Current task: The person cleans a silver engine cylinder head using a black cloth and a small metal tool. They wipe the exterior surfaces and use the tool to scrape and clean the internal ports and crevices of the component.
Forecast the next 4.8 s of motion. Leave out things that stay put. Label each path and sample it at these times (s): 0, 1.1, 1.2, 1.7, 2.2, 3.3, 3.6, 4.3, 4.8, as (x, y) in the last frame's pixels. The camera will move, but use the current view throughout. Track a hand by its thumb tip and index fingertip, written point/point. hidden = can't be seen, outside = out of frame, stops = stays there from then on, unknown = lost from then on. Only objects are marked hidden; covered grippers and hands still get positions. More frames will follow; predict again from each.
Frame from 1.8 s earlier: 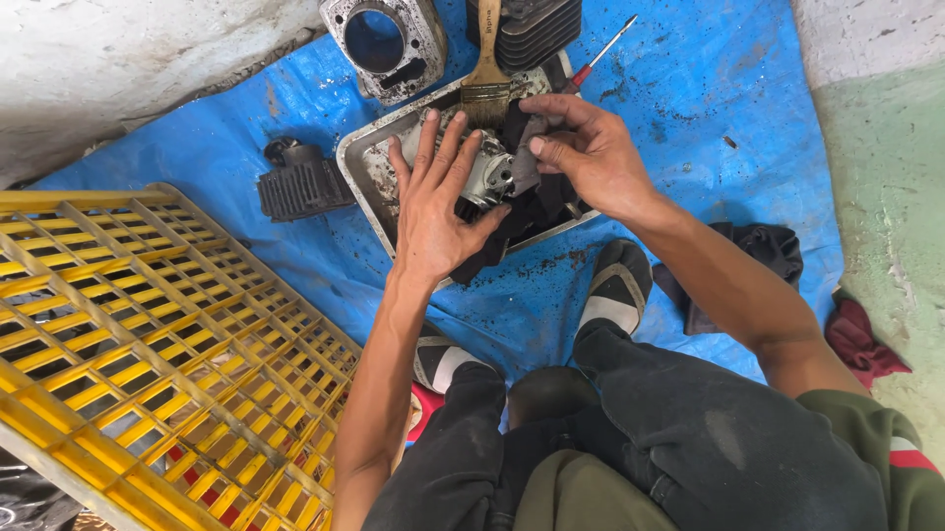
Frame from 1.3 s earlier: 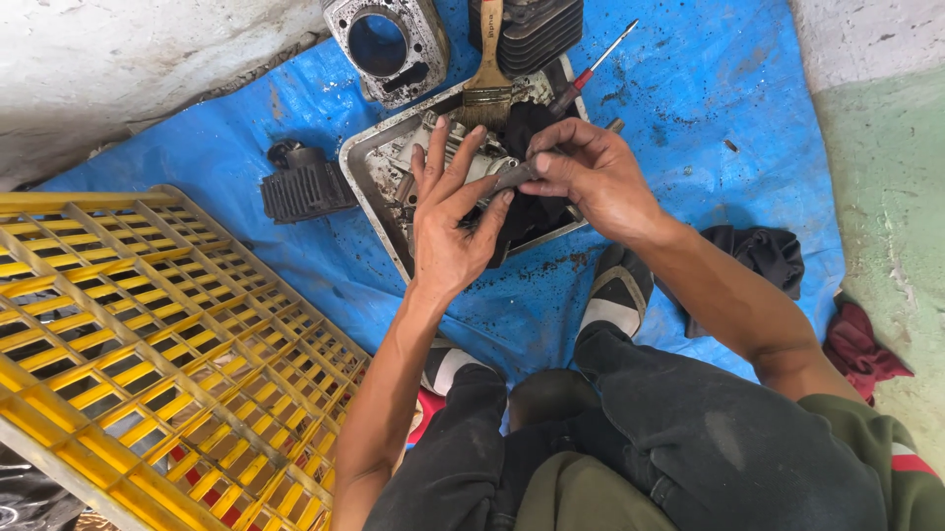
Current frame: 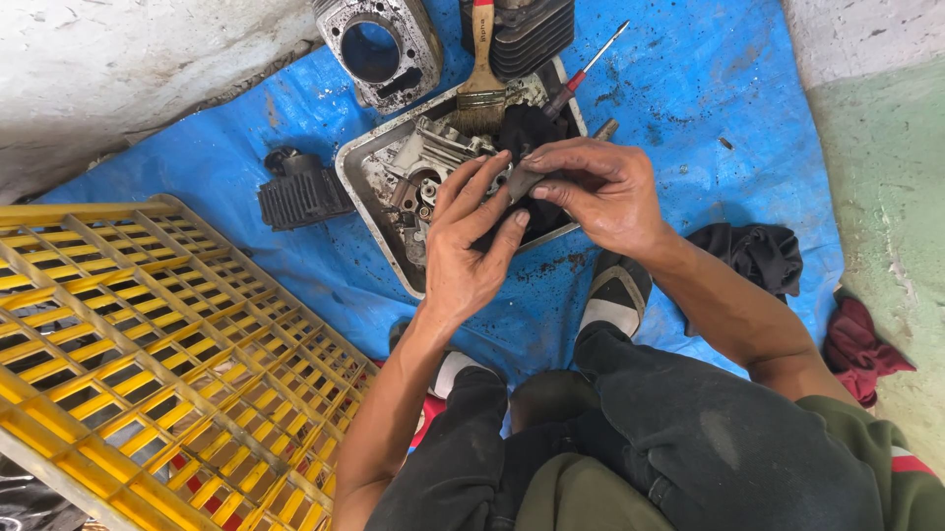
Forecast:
dark grey sandpaper sheet: (521, 183) (516, 207) (517, 208) (526, 205) (536, 209) (493, 172) (483, 185) stops
left hand: (523, 220)/(516, 190) (500, 209)/(490, 183) (503, 210)/(494, 184) (518, 221)/(501, 185) (521, 210)/(515, 198) (465, 159)/(452, 123) stops
right hand: (540, 193)/(536, 169) (533, 226)/(511, 189) (533, 222)/(514, 189) (537, 218)/(520, 184) (538, 227)/(530, 201) (530, 182)/(489, 167) (529, 188)/(481, 175) (528, 188)/(481, 181) (517, 192)/(481, 188)

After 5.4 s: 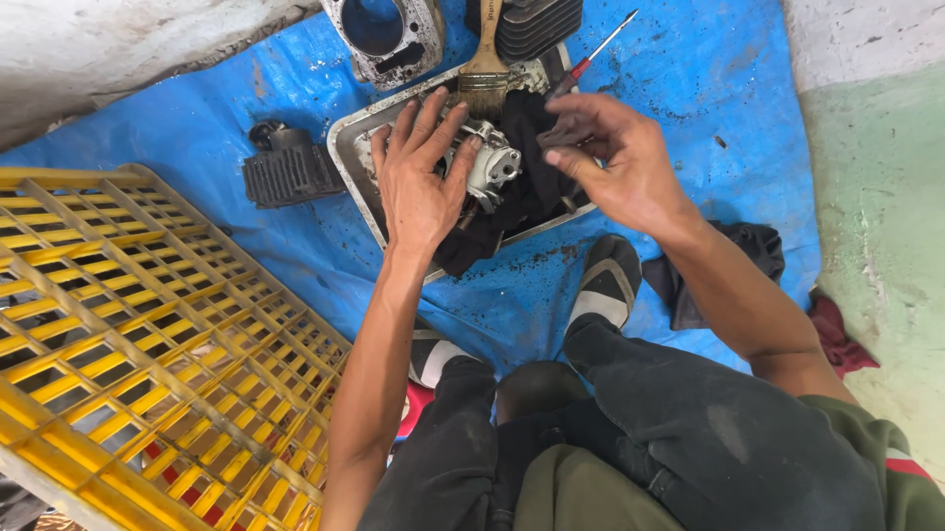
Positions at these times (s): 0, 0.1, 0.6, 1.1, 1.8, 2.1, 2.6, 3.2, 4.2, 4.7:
dark grey sandpaper sheet: (564, 134) (542, 155) (507, 152) (502, 152) (508, 154) (499, 154) (563, 124) (578, 87) (565, 110) (566, 109)
right hand: (551, 157)/(545, 126) (545, 163)/(541, 130) (534, 167)/(504, 148) (530, 168)/(501, 151) (537, 166)/(507, 145) (527, 171)/(497, 154) (567, 128)/(555, 104) (582, 97)/(581, 84) (560, 114)/(550, 98) (561, 119)/(557, 82)

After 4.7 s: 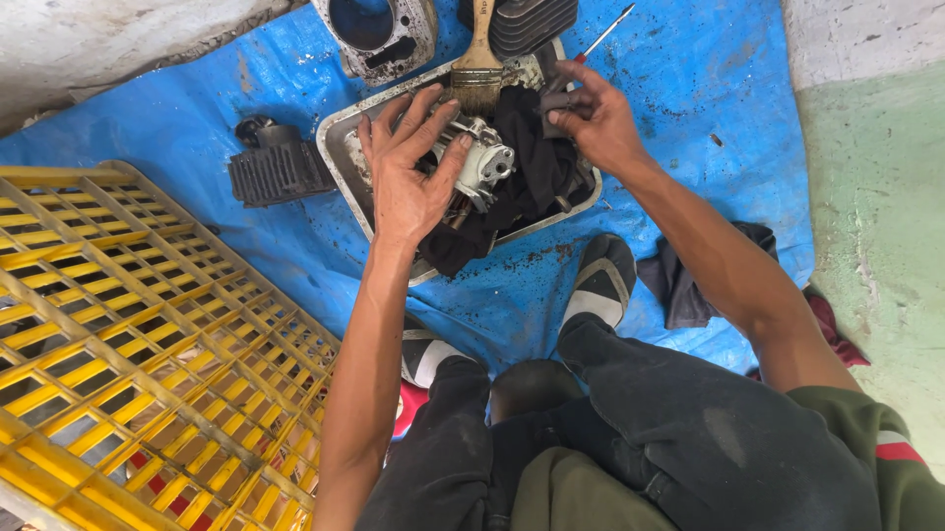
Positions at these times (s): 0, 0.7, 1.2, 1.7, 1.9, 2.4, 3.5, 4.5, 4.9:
dark grey sandpaper sheet: (557, 108) (549, 128) (495, 148) (496, 157) (490, 159) (496, 160) (521, 150) (499, 165) (467, 151)
left hand: (469, 144)/(457, 106) (468, 145)/(455, 108) (469, 146)/(454, 106) (469, 146)/(456, 108) (470, 147)/(456, 109) (469, 147)/(456, 109) (506, 177)/(495, 120) (495, 159)/(491, 146) (456, 133)/(465, 128)
right hand: (552, 117)/(548, 80) (551, 123)/(543, 111) (529, 166)/(490, 146) (519, 165)/(494, 153) (510, 168)/(490, 155) (514, 167)/(497, 154) (530, 144)/(522, 109) (517, 175)/(508, 150) (513, 186)/(482, 148)

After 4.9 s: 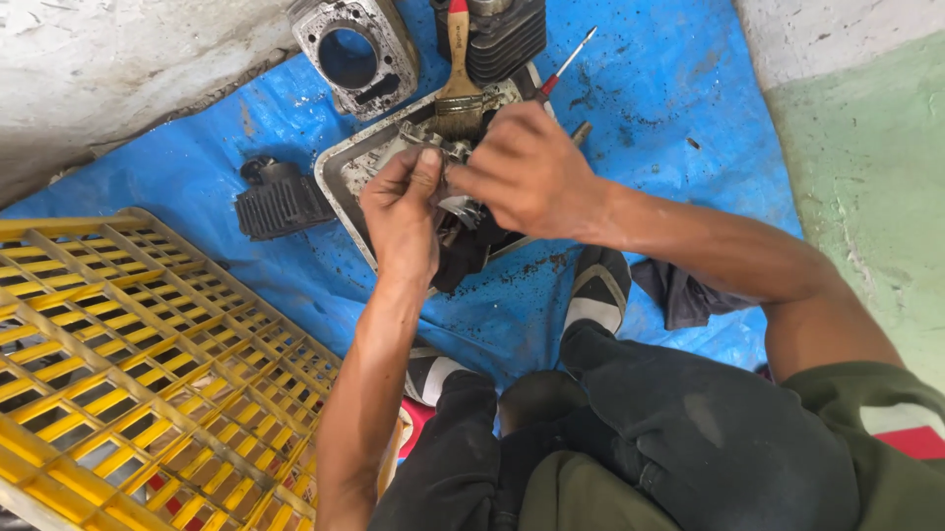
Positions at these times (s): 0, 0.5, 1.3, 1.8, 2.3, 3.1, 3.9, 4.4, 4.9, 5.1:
dark grey sandpaper sheet: (447, 174) (534, 85) (493, 102) stops
small grey sandpaper scrap: hidden (278, 136) (450, 162) (455, 158) (466, 157) (485, 166) (481, 178) (482, 175) (503, 166) (494, 172)
left hand: (436, 159)/(445, 154) (267, 136)/(275, 125) (447, 169)/(437, 138) (455, 177)/(443, 153) (461, 173)/(454, 156) (456, 176)/(435, 140) (466, 181)/(450, 144) stops
right hand: (492, 203)/(458, 170) (554, 85)/(545, 76) (468, 181)/(448, 142) (467, 176)/(448, 142) (483, 171)/(466, 140) (501, 174)/(483, 155) (515, 184)/(485, 172) (512, 182)/(484, 173) (509, 180)/(497, 159) (502, 178)/(491, 161)

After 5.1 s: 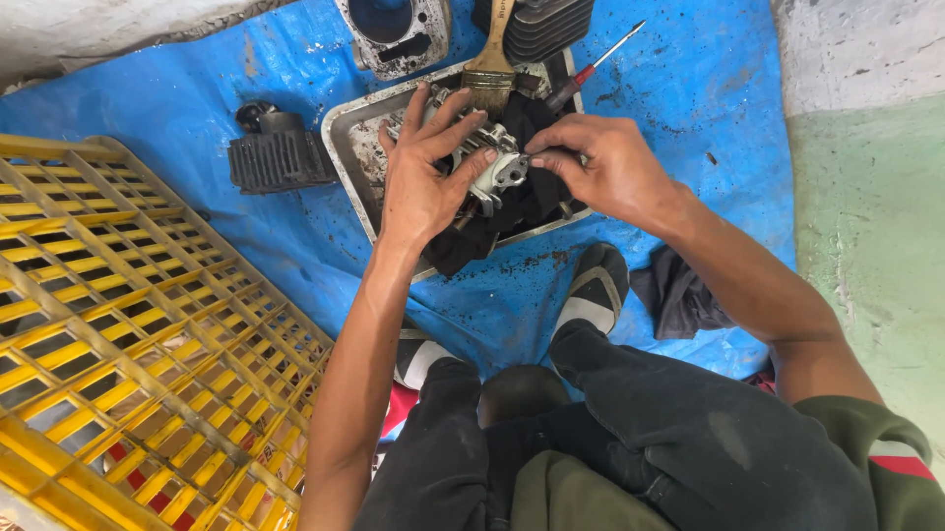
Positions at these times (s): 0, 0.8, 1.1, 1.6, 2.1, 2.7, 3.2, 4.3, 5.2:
small grey sandpaper scrap: (530, 156) (528, 164) (520, 155) (517, 163) (510, 166) (529, 156) (524, 152) (511, 161) (531, 164)
right hand: (538, 164)/(529, 145) (545, 170)/(531, 157) (533, 167)/(521, 148) (550, 181)/(520, 162) (540, 177)/(508, 159) (553, 166)/(531, 154) (529, 168)/(516, 147) (535, 175)/(523, 165) (549, 164)/(537, 157)

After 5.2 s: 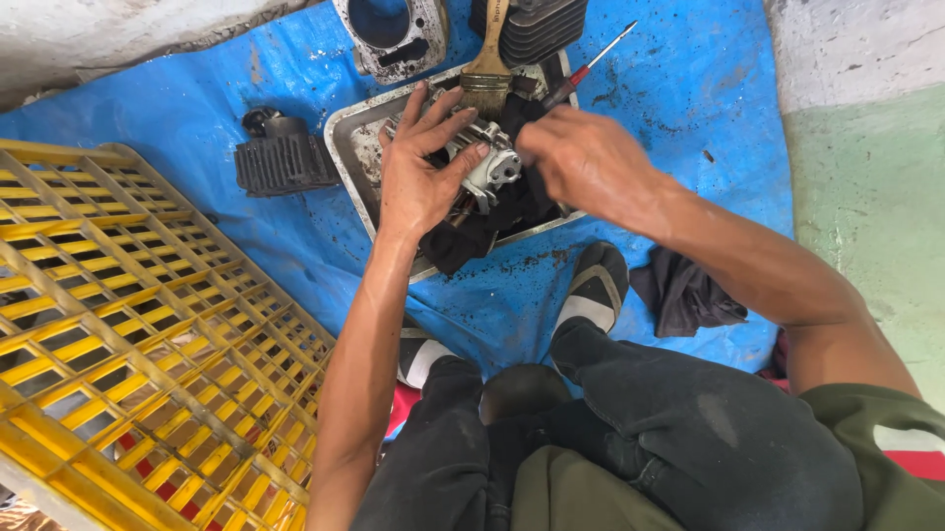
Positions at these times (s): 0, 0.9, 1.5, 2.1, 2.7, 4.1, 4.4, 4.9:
small grey sandpaper scrap: (524, 159) (504, 158) (495, 185) (497, 174) (499, 175) (514, 160) (506, 163) (505, 165)
right hand: (542, 160)/(530, 152) (526, 172)/(514, 174) (524, 186)/(513, 182) (518, 189)/(513, 184) (523, 193)/(521, 190) (530, 175)/(525, 170) (536, 173)/(527, 169) (528, 175)/(522, 168)

